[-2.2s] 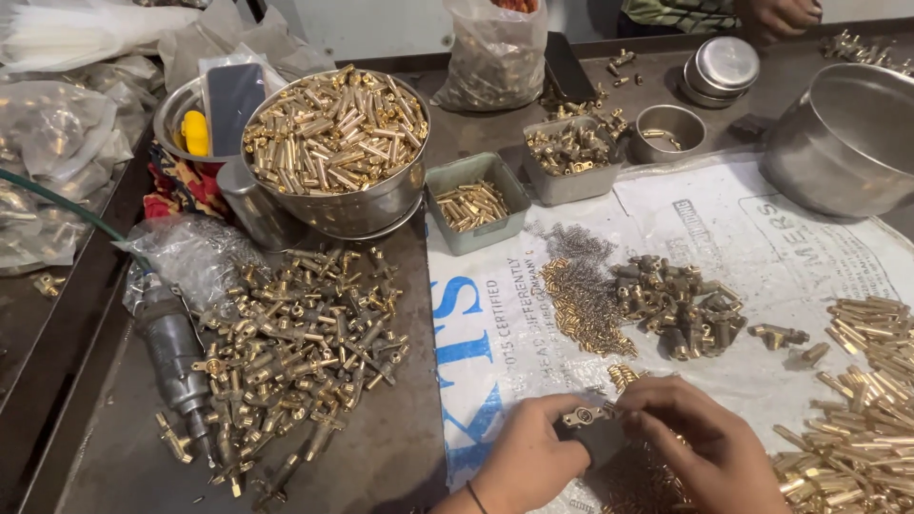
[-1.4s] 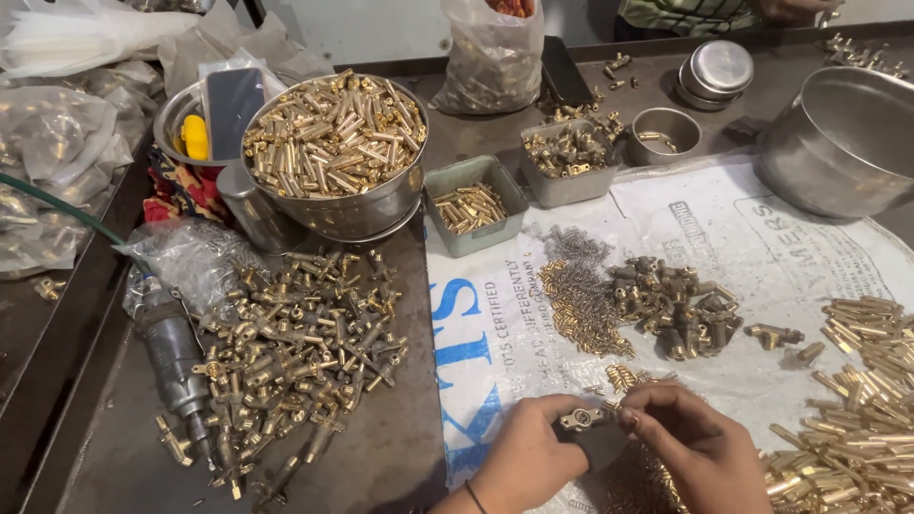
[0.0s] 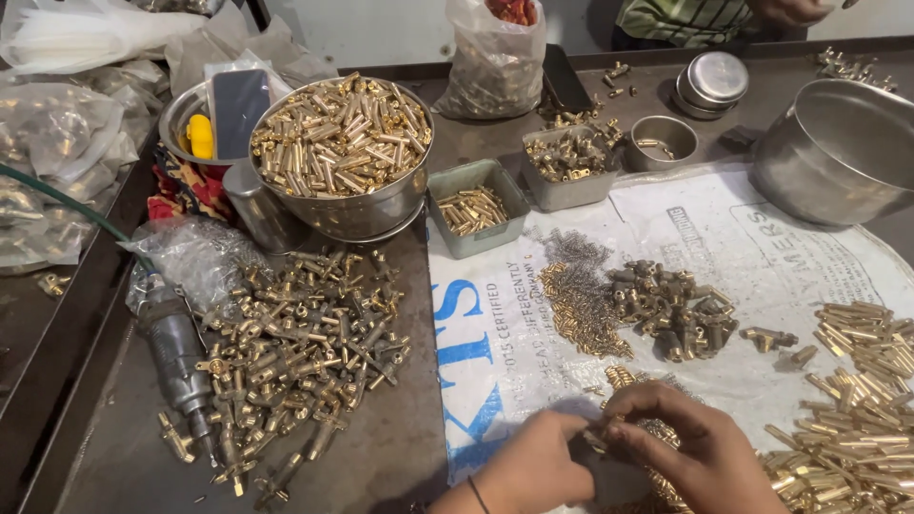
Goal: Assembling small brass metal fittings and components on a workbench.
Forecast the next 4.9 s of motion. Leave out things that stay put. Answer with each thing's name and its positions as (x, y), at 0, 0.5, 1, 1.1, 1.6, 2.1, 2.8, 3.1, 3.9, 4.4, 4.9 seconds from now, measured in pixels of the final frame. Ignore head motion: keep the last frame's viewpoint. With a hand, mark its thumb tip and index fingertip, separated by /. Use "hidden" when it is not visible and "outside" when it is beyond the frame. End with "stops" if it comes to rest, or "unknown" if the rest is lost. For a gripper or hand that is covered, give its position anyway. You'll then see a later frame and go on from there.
brass valve fitting with flange: (593, 440) (571, 441) (569, 433) (567, 431) (565, 432) (567, 431) (572, 438) stops
left hand: (603, 473)/(609, 456) (583, 414)/(596, 434) (575, 395)/(586, 434) (574, 392)/(584, 431) (572, 394)/(583, 425) (574, 397)/(585, 423) (579, 403)/(589, 427) (580, 402)/(589, 428) (576, 398)/(584, 429) (575, 396)/(585, 428) (575, 406)/(574, 427)
right hand: (625, 438)/(618, 416) (629, 436)/(626, 398) (621, 446)/(614, 409) (612, 454)/(601, 410) (598, 466)/(584, 423) (622, 488)/(592, 453) (648, 447)/(650, 409) (616, 466)/(607, 421) (604, 450)/(612, 431) (607, 451)/(594, 420) (599, 463)/(589, 447)

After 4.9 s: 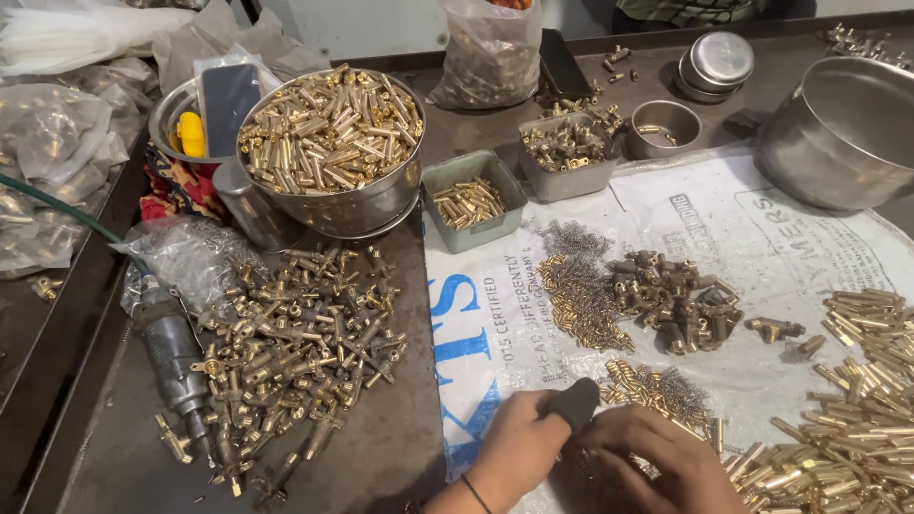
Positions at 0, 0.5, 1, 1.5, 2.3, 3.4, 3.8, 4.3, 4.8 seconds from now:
left hand: (579, 401)/(578, 423) (575, 415)/(575, 422) (577, 420)/(575, 427) (575, 422)/(580, 427) (565, 392)/(583, 419) (555, 402)/(572, 411) (576, 407)/(595, 421) (583, 416)/(601, 431) (591, 428)/(590, 429)
right hand: (603, 459)/(594, 443) (603, 458)/(595, 436) (605, 460)/(599, 436) (605, 458)/(602, 438) (631, 431)/(616, 411) (596, 444)/(601, 428) (599, 448)/(608, 430) (735, 341)/(741, 316) (718, 340)/(725, 330)

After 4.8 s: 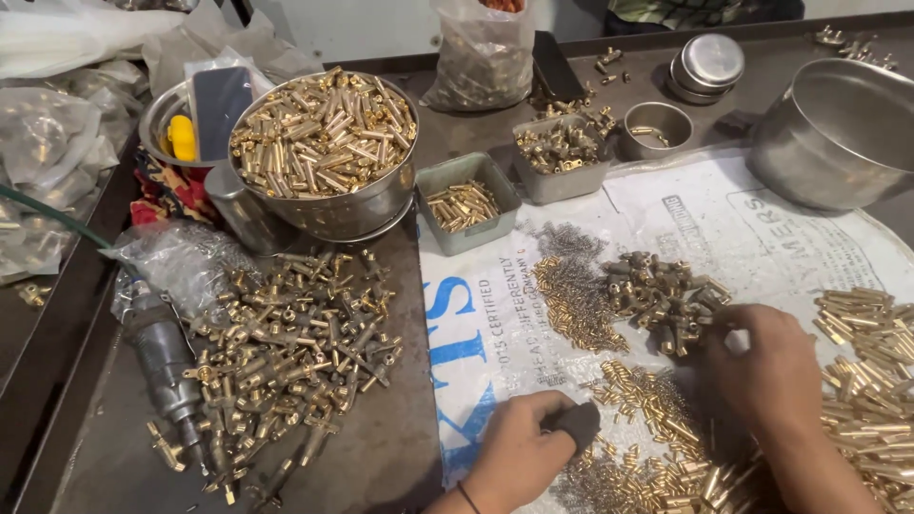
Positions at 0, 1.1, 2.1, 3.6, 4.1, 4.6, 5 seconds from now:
brass valve fitting with flange: hidden (531, 373) (570, 424) (541, 384) (540, 445) (563, 444) (560, 411)
left hand: (586, 427)/(584, 429) (536, 381)/(548, 379) (577, 447)/(586, 412) (553, 416)/(574, 388) (547, 469)/(564, 445) (550, 472)/(571, 431) (557, 444)/(582, 416)
right hand: (712, 338)/(719, 328) (611, 407)/(592, 376) (622, 423)/(620, 397) (814, 415)/(820, 395) (742, 417)/(739, 405) (583, 416)/(587, 412) (581, 384)/(586, 382)

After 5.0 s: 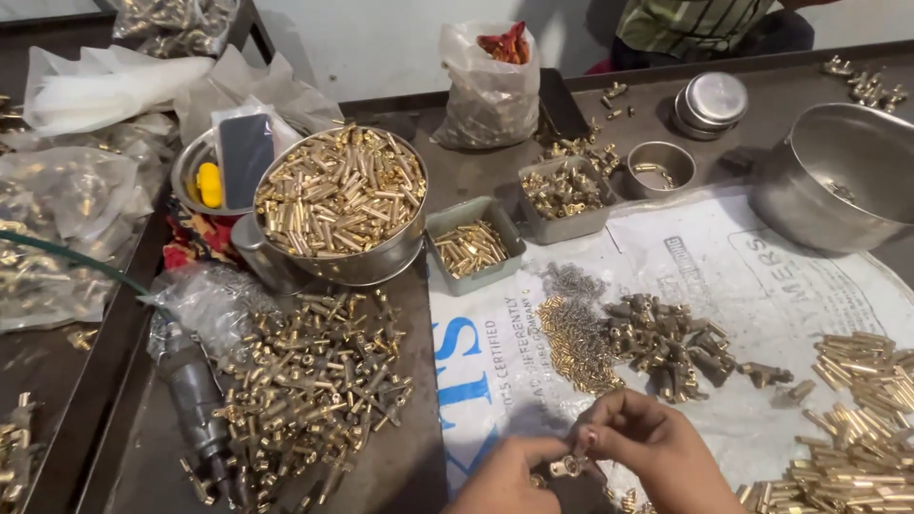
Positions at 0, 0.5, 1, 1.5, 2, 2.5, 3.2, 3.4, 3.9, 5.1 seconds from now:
brass valve fitting with flange: (567, 467) (572, 480) (544, 489) (520, 451) (535, 477) (368, 379) hidden hidden hidden hidden
brass valve fitting with flange: hidden hidden hidden hidden hidden hidden hidden (590, 412) (594, 396) (584, 438)
left hand: (564, 501)/(588, 472) (585, 504)/(594, 476) (559, 439)/(575, 456) (512, 397)/(540, 439) (535, 415)/(556, 438) (381, 393)/(375, 358) (565, 416)/(589, 420) (550, 421)/(566, 404) (588, 414)/(583, 384) (615, 455)/(617, 441)
right hand: (587, 440)/(592, 437) (598, 462)/(603, 450) (653, 426)/(638, 411) (599, 460)/(591, 441) (570, 464)/(568, 447) (682, 398)/(677, 389) (628, 418)/(624, 390) (639, 406)/(637, 389) (646, 419)/(644, 399) (778, 386)/(771, 363)

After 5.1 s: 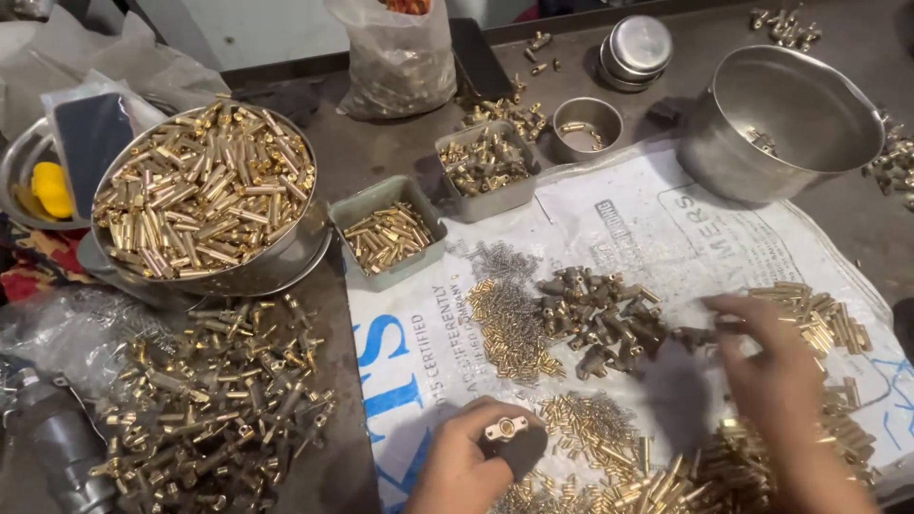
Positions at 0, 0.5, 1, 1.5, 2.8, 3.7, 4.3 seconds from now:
brass valve fitting with flange: (506, 428) (510, 419) (449, 392) (502, 420) (494, 419) (469, 423) (471, 419)
left hand: (537, 443)/(539, 426) (514, 454)/(528, 420) (464, 420)/(477, 389) (511, 442)/(518, 407) (508, 443)/(522, 422) (469, 386)/(494, 418) (463, 375)/(485, 410)
right hand: (698, 342)/(691, 319) (642, 364)/(632, 344) (547, 413)/(539, 385) (534, 415)/(528, 399) (593, 386)/(583, 354) (541, 388)/(532, 378) (518, 415)/(512, 388)

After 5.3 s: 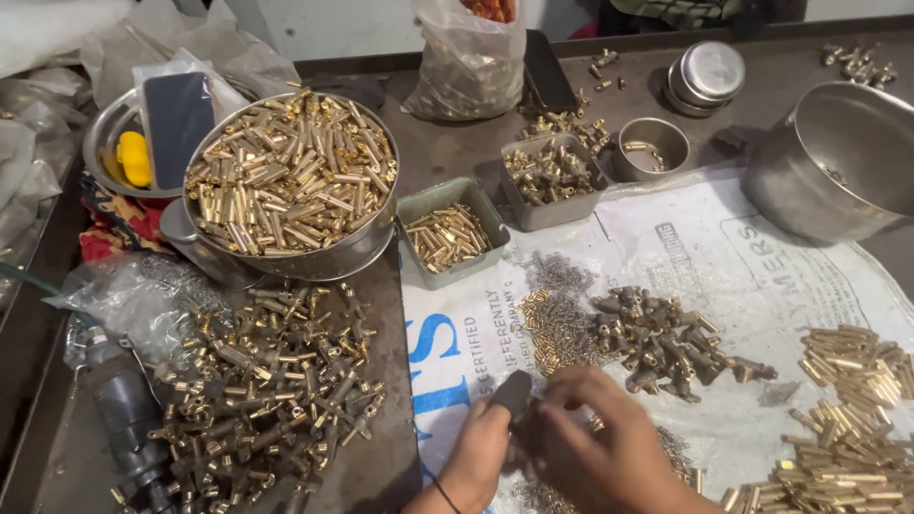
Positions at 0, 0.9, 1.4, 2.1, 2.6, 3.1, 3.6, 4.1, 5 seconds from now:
brass valve fitting with flange: (517, 435) (527, 437) (533, 438) (496, 388) (514, 412) (539, 446) (498, 418) (547, 436) (517, 455)
left hand: (510, 398)/(528, 407) (524, 405)/(537, 421) (526, 406)/(537, 432) (504, 411)/(517, 398) (518, 438)/(526, 402) (557, 471)/(561, 443) (503, 442)/(520, 417) (549, 460)/(561, 439) (530, 414)/(548, 436)
right hand: (550, 419)/(550, 400) (545, 440)/(554, 425) (581, 416)/(586, 406) (564, 420)/(557, 395) (549, 426)/(548, 411) (568, 458)/(572, 446) (799, 417)/(807, 400) (578, 428)/(569, 418) (581, 446)/(570, 426)

